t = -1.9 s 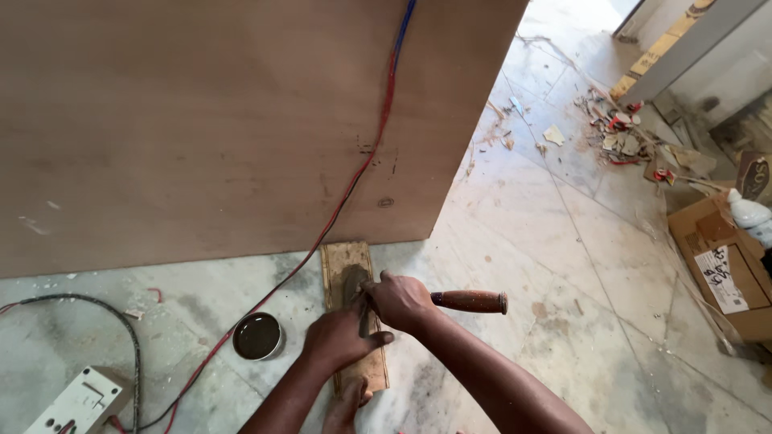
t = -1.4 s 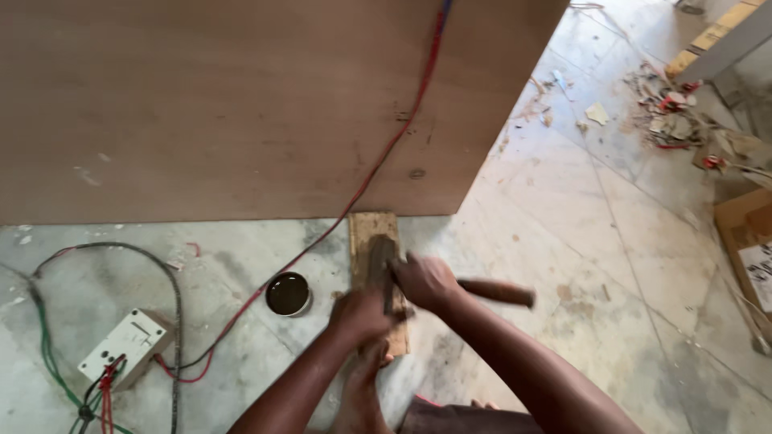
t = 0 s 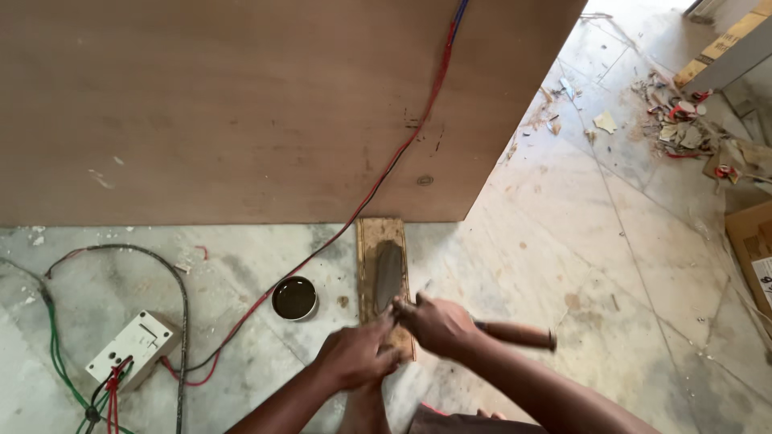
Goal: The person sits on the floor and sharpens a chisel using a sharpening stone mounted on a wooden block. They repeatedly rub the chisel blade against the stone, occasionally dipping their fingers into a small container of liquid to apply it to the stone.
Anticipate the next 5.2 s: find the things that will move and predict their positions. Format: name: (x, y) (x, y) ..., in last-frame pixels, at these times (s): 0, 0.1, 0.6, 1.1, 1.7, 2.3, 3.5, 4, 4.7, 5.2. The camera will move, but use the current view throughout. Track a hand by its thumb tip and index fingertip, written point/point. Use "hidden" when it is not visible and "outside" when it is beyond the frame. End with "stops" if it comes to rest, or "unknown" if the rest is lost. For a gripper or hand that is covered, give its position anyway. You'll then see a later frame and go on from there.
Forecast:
wooden-handled chisel: (473, 324) (472, 314) (470, 284) (466, 268) (472, 298) (471, 289) (475, 307) (473, 287) (480, 314) (484, 311)
left hand: (410, 345)/(394, 299) (414, 338)/(396, 288) (414, 305)/(395, 285) (413, 282)/(394, 257) (418, 314)/(395, 284) (419, 316)/(394, 263) (415, 362)/(394, 287) (394, 326)/(390, 277) (418, 362)/(397, 299) (407, 369)/(397, 298)
right hand: (403, 320)/(395, 301) (407, 310)/(395, 287) (411, 277)/(408, 269) (408, 264)/(395, 242) (410, 287)/(399, 267) (406, 282)/(392, 270) (404, 302)/(393, 285) (403, 279)/(400, 274) (407, 302)/(403, 292) (415, 305)/(403, 295)

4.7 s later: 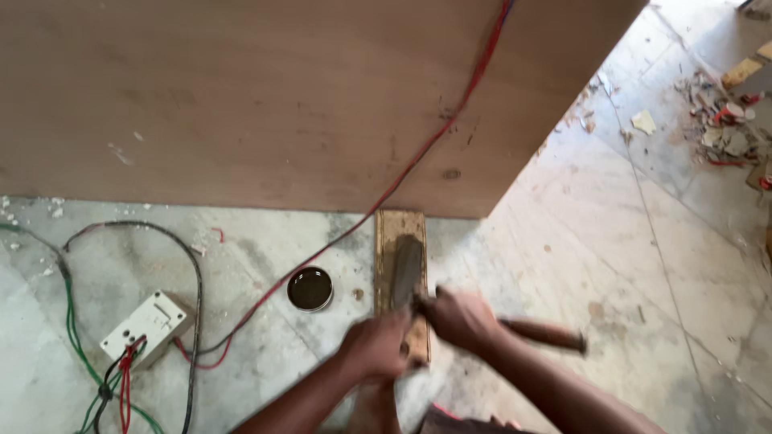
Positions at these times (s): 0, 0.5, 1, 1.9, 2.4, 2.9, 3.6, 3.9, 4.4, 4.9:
wooden-handled chisel: (498, 323) (503, 321) (504, 313) (500, 311) (498, 285) (494, 279) (482, 260) (416, 274) (412, 270) (464, 296)
left hand: (432, 367)/(413, 300) (420, 374)/(413, 300) (420, 363)/(412, 290) (429, 362)/(416, 291) (419, 327)/(418, 271) (429, 314)/(416, 261) (348, 262)/(318, 226) (293, 231)/(269, 209) (306, 232)/(287, 210) (338, 242)/(322, 218)
right hand: (423, 304)/(419, 294) (431, 308)/(420, 297) (432, 303)/(423, 285) (429, 298)/(423, 286) (433, 274)/(426, 263) (430, 263)/(423, 250) (407, 247)/(414, 228) (347, 285)/(350, 270) (350, 280)/(346, 269) (412, 282)/(413, 265)

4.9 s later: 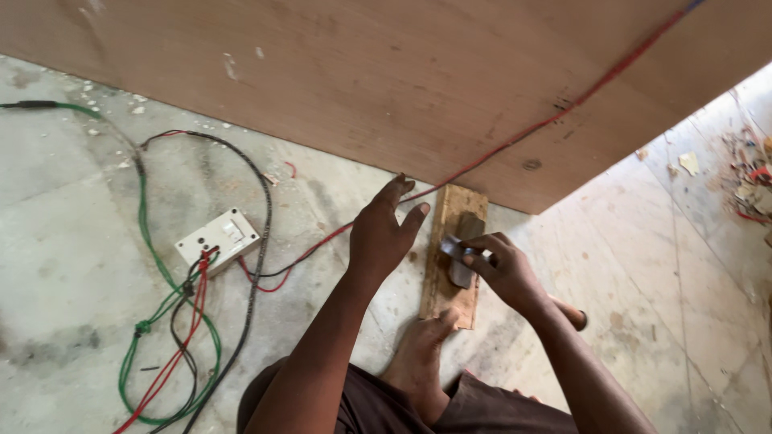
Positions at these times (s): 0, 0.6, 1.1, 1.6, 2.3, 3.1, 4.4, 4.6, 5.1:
wooden-handled chisel: (514, 283) (566, 302) (546, 308) (541, 299) (537, 279) (536, 280) (542, 275) (541, 311) (539, 321)
left hand: (425, 206)/(407, 180) (454, 244)/(442, 222) (471, 280)/(469, 251) (464, 307)/(458, 266) (468, 296)/(459, 247) (469, 296)/(458, 249) (478, 301)/(469, 240) (459, 334)/(459, 259) (465, 344)/(464, 276)
right hand: (467, 261)/(468, 245) (503, 273)/(506, 253) (483, 274)/(485, 255) (472, 274)/(468, 259) (473, 254)/(473, 245) (472, 255)/(472, 251) (481, 247)/(480, 238) (472, 274)/(470, 273) (472, 291)/(465, 270)

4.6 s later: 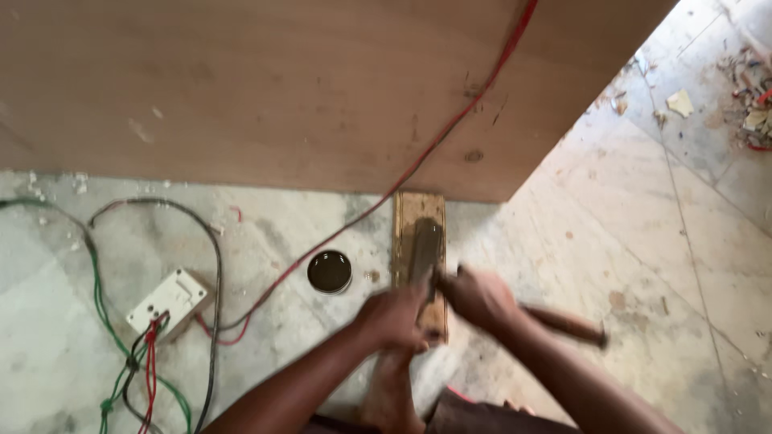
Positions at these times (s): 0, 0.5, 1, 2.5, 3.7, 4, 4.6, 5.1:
wooden-handled chisel: (517, 309) (516, 320) (515, 308) (518, 263) (519, 299) (516, 324) (517, 292) (525, 331)
left hand: (428, 349)/(424, 267) (437, 359)/(427, 286) (449, 338)/(432, 269) (455, 295)/(441, 241) (438, 337)/(426, 280) (434, 349)/(427, 290) (434, 327)/(426, 267) (465, 303)/(457, 282)
right hand: (439, 280)/(440, 279) (442, 299)/(434, 277) (442, 287)/(433, 268) (448, 248)/(446, 239) (443, 283)/(438, 272) (438, 303)/(435, 288) (444, 275)/(441, 265) (524, 263)/(496, 279)

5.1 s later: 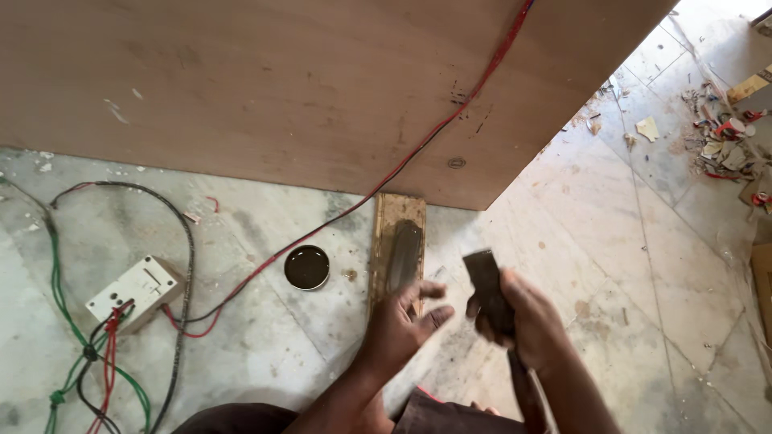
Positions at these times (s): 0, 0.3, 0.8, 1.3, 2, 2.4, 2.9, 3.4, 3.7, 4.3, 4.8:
wooden-handled chisel: (510, 338) (488, 360) (490, 338) (502, 329) (495, 338) (481, 335) (481, 333) (482, 341) (484, 343) (484, 345) (478, 342)
left hand: (453, 307)/(445, 286) (458, 322)/(455, 314) (386, 257)/(386, 251) (403, 262)/(402, 259) (432, 292)/(428, 282) (447, 307)/(444, 308) (439, 291)/(429, 309) (421, 284)/(433, 310) (414, 283)/(437, 309) (395, 306)/(372, 298) (386, 297)/(375, 293)
right hand: (512, 270)/(483, 284) (497, 297)/(463, 309) (477, 282)/(466, 286) (437, 325)/(440, 306) (491, 285)/(473, 299) (486, 294)/(458, 305) (471, 300)/(449, 311) (477, 299)/(455, 316) stops

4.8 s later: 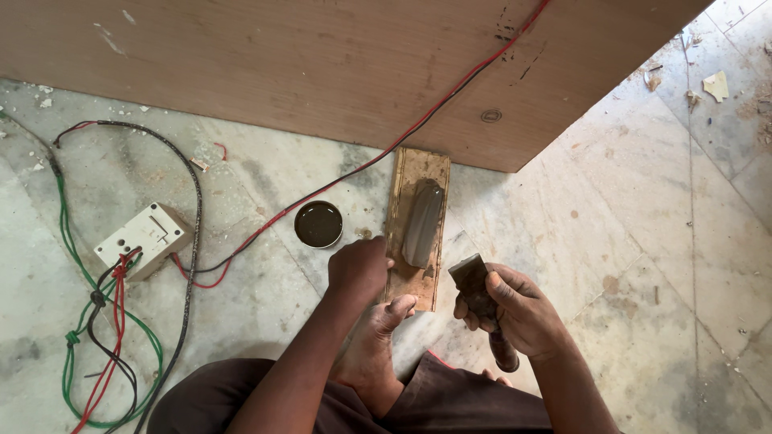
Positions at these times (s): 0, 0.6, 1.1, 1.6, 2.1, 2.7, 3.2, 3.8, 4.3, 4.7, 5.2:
wooden-handled chisel: (489, 316) (492, 300) (438, 238) (406, 214) (409, 232) (504, 263) (531, 271) (519, 271) (515, 265) (520, 252) (518, 236)
left hand: (392, 260)/(380, 255) (405, 239)/(390, 237) (316, 175)/(315, 165) (341, 178)/(337, 168) (343, 182)/(339, 168) (367, 186)/(364, 179) (409, 215)/(401, 205) (409, 209)/(400, 199) (437, 273)/(440, 236) (443, 268)/(442, 224) (439, 255)/(437, 215)
right hand: (496, 272)/(464, 281) (481, 268)/(462, 267) (368, 235)/(361, 227) (354, 227)/(353, 211) (348, 237)/(347, 210) (453, 251)/(456, 219) (478, 249)/(464, 219) (472, 249)/(460, 214) (446, 243)/(441, 220) (444, 232)/(442, 211) (444, 213)/(441, 198)

